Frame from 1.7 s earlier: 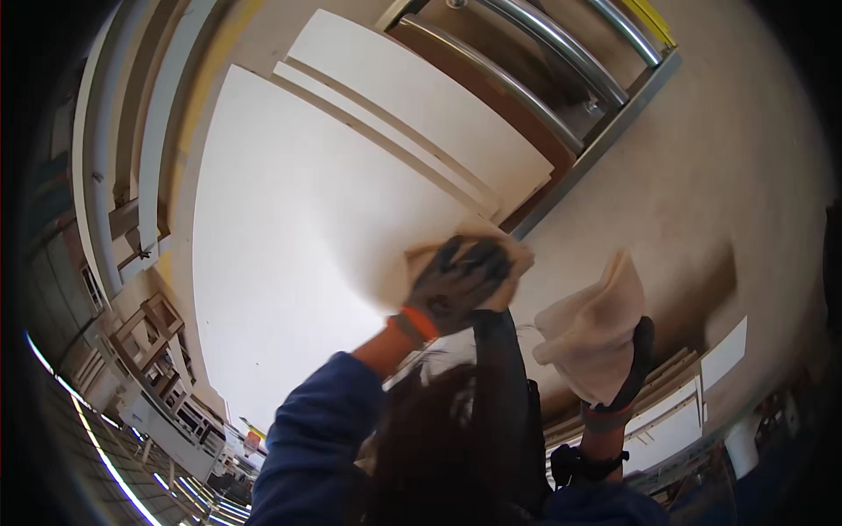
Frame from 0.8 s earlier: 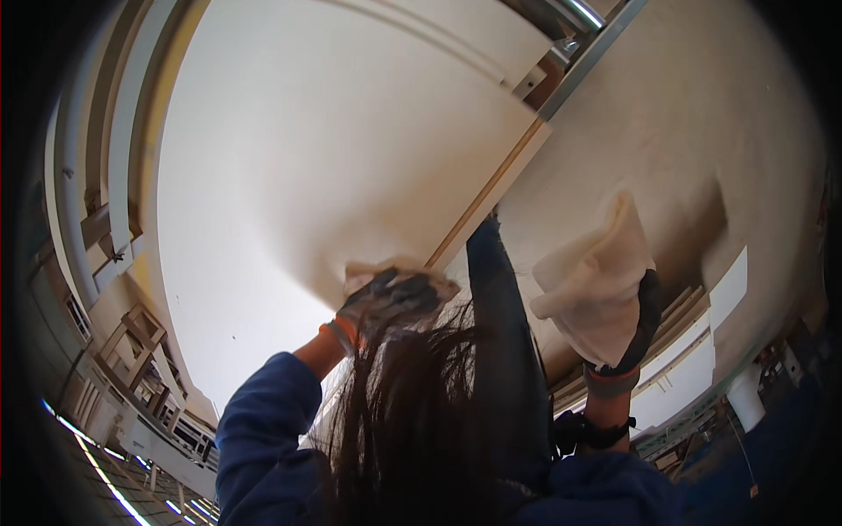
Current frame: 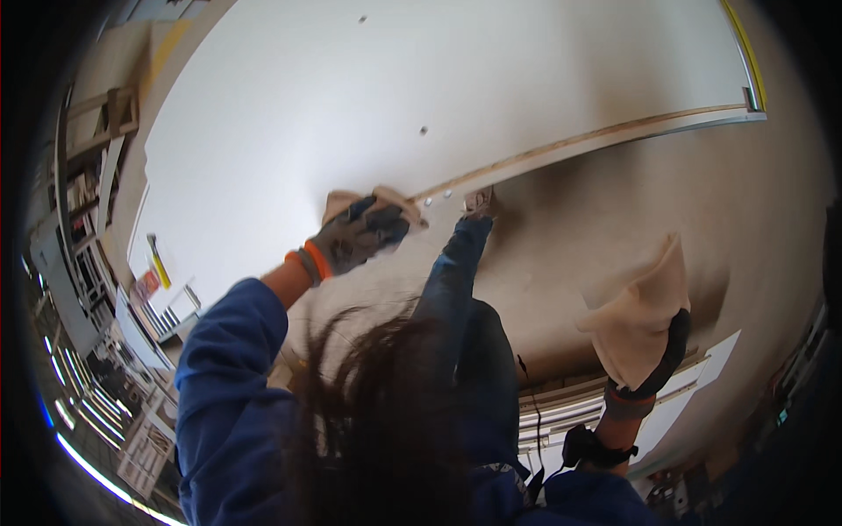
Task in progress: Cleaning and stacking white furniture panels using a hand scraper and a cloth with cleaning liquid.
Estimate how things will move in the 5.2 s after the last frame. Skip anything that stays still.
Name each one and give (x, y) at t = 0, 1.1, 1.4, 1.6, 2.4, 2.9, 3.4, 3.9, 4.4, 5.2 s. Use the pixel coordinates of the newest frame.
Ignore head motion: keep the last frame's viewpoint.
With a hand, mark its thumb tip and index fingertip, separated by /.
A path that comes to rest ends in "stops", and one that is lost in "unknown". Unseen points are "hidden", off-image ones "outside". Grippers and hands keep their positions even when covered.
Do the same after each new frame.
stained beige cloth: (375, 210) (220, 318) (167, 265) (183, 238) stops
white cloth: (637, 318) (302, 338) (239, 334) (225, 334) (249, 331) (288, 327) (252, 345) (278, 325) (242, 305) (222, 251)
yellow-handled scraper: (158, 260) (158, 260) (158, 260) (158, 260) (219, 298) (255, 306) (246, 306) (215, 281) (195, 251) (166, 190)
left hand: (384, 243)/(408, 224) (232, 313)/(231, 299) (176, 272)/(162, 265) (170, 248)/(160, 243) (235, 328)/(232, 316) (276, 330)/(269, 321) (268, 328)/(261, 319) (241, 298)/(242, 299) (219, 267)/(223, 270) (188, 200)/(195, 209)
right hand: (682, 317)/(670, 289) (300, 334)/(306, 311) (220, 327)/(237, 303) (204, 329)/(219, 301) (234, 320)/(249, 303) (272, 313)/(281, 299) (242, 331)/(240, 327) (261, 312)/(271, 292) (222, 294)/(240, 271) (205, 234)/(225, 217)

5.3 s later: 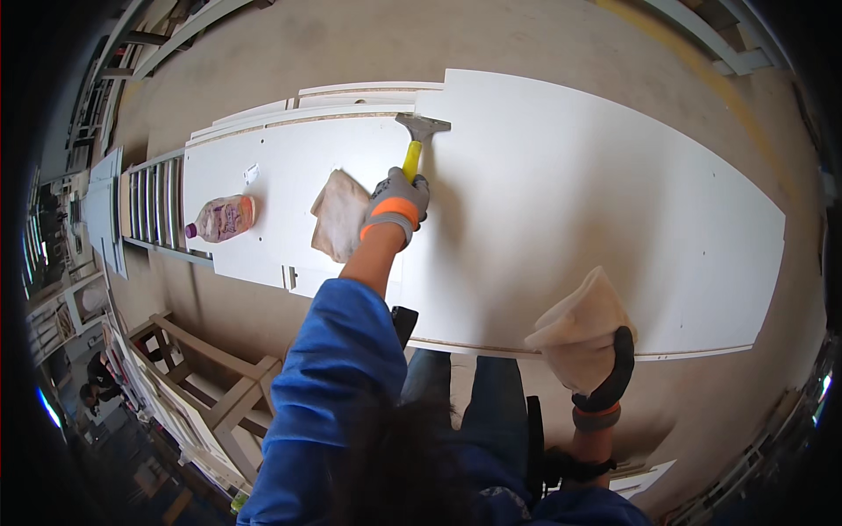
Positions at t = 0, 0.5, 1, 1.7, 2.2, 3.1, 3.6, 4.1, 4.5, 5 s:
white cloth: (583, 331) (610, 304) (606, 315) (564, 350) (549, 360) (555, 383) (469, 401) (396, 348) (378, 317) (363, 310)
yellow-handled scraper: (416, 143) (414, 118) (371, 110) (381, 293) (370, 296) (319, 258) (315, 187) (303, 200) stops
left hand: (421, 177)/(407, 188) (420, 152)/(408, 164) (377, 147)/(366, 152) (378, 330)/(368, 320) (376, 332)/(360, 316) (322, 293)/(310, 279) (318, 219)/(308, 210) (377, 320)/(381, 284) (309, 275)/(310, 258) (246, 218)/(221, 215)
right hand: (627, 329)/(608, 308) (655, 299)/(628, 280) (649, 311)/(628, 293) (610, 349)/(582, 325) (597, 365)/(576, 338) (591, 391)/(579, 369) (506, 414)/(496, 384) (422, 363)/(407, 331) (419, 315)/(397, 295) (392, 305)/(378, 285)

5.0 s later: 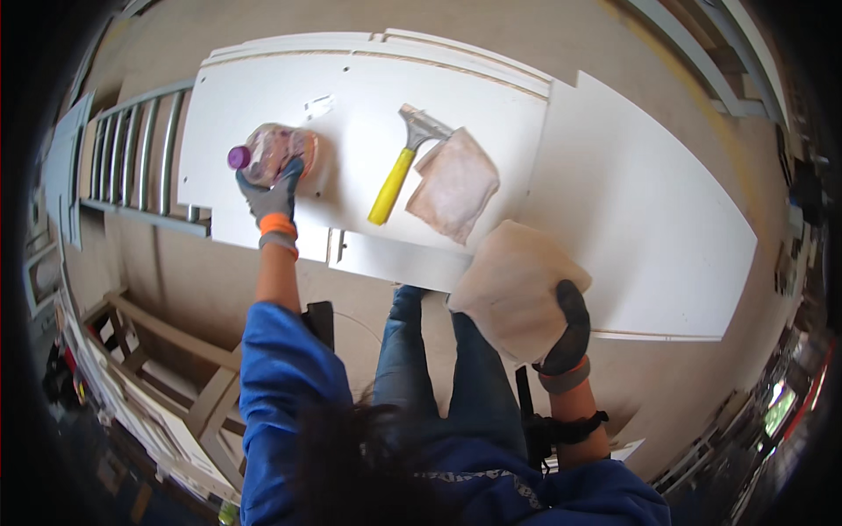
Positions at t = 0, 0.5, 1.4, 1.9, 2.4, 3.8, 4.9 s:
white cloth: (518, 289) (508, 265) (523, 264) (530, 277) (513, 266) (554, 167) (561, 108)
plastic bottle with purple cap: (276, 154) (357, 189) (497, 185) (489, 147) (410, 215) (317, 143) (317, 143)
left hand: (297, 162)/(252, 155) (344, 224)/(319, 144) (399, 195)/(484, 176) (360, 145)/(493, 108) (381, 248)/(372, 174) (491, 319)/(470, 315) (479, 325)/(477, 321)
right hand: (572, 284)/(534, 263) (547, 272)/(505, 240) (579, 253)/(508, 208) (606, 276)/(529, 229) (577, 261)/(527, 228) (543, 202)/(535, 154) (542, 138)/(540, 98)

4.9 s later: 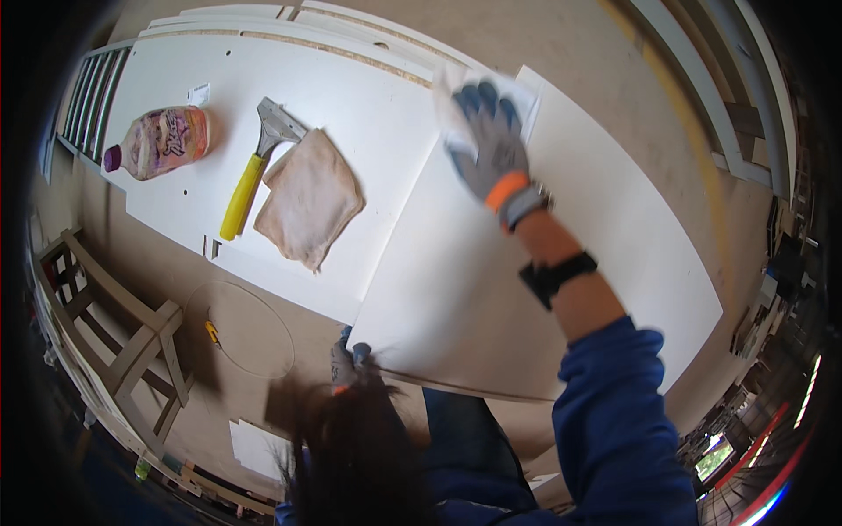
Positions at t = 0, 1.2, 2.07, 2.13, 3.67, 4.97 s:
white cloth: (484, 112) (395, 272) (361, 326) (376, 334) (429, 355) (564, 383)
left hand: (355, 346)/(359, 339) (372, 336)/(360, 327) (363, 390)/(359, 377) (371, 392)/(367, 380) (476, 420)/(461, 409) (537, 417)/(534, 411)
right hand: (447, 148)/(457, 94) (402, 322)/(372, 284) (380, 345)/(353, 319) (396, 365)/(363, 342) (445, 379)/(423, 365) (558, 399)/(551, 392)

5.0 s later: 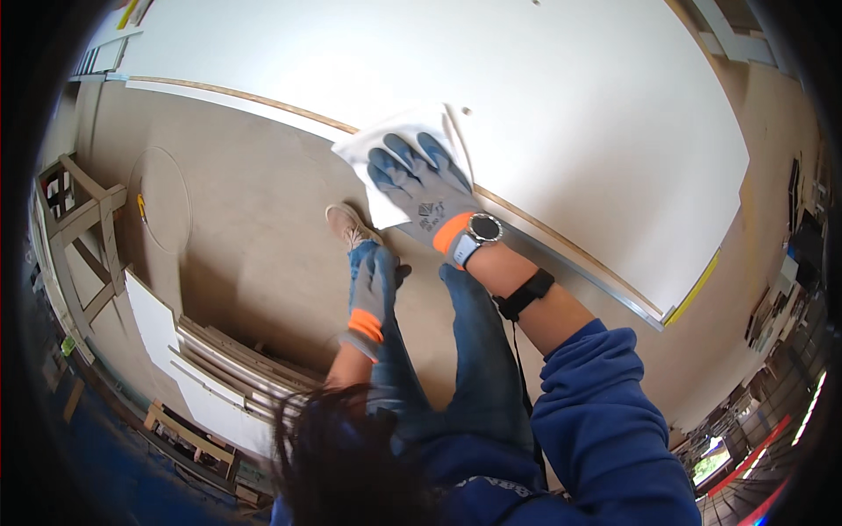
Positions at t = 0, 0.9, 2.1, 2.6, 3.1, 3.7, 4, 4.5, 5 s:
white cloth: (405, 163) (604, 287) (675, 315) (685, 246) (714, 202) (734, 148) (718, 185) (725, 165) (731, 146)
left hand: (372, 251)/(382, 252) (387, 136)/(389, 148) (667, 214)/(678, 183) (666, 223)/(679, 191) (660, 227)/(677, 194) (661, 235)/(674, 201) (657, 235)/(671, 201) (659, 239)/(671, 203) (663, 233)/(674, 201)
right hand: (403, 204)/(378, 177) (574, 303)/(584, 273) (656, 324)/(672, 312) (670, 247)/(687, 237) (692, 200)/(713, 193) (722, 151)/(735, 152) (702, 183)/(719, 169) unknown

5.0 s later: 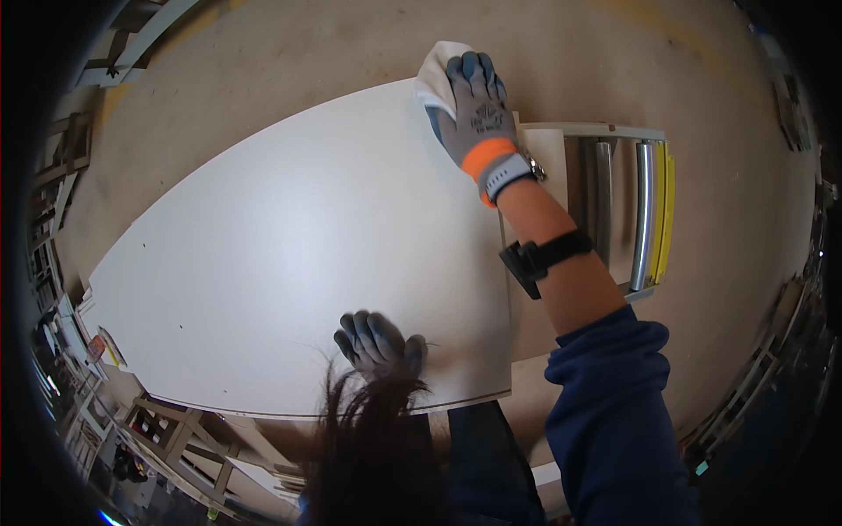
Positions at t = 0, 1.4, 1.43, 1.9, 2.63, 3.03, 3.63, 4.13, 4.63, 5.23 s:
white cloth: (447, 76) (487, 377) (485, 375) (487, 370) (492, 297) (471, 129) (309, 135) (415, 107) (365, 121) (273, 143)
left hand: (406, 337)/(371, 315) (400, 323)/(360, 303) (397, 322)/(357, 302) (396, 317)/(354, 298) (271, 237)/(227, 217) (275, 241)/(234, 220) (291, 243)/(243, 219) (285, 243)/(247, 219) (158, 315)/(141, 315) (167, 306)/(147, 306)
right hand: (430, 115)/(452, 69) (471, 392)/(503, 366) (467, 391)/(501, 364) (450, 375)/(490, 356) (444, 312)/(494, 286) (422, 151)/(471, 107) (265, 174)/(277, 117) (368, 138)/(404, 93) (336, 146)/(377, 107) (258, 169)/(281, 125)

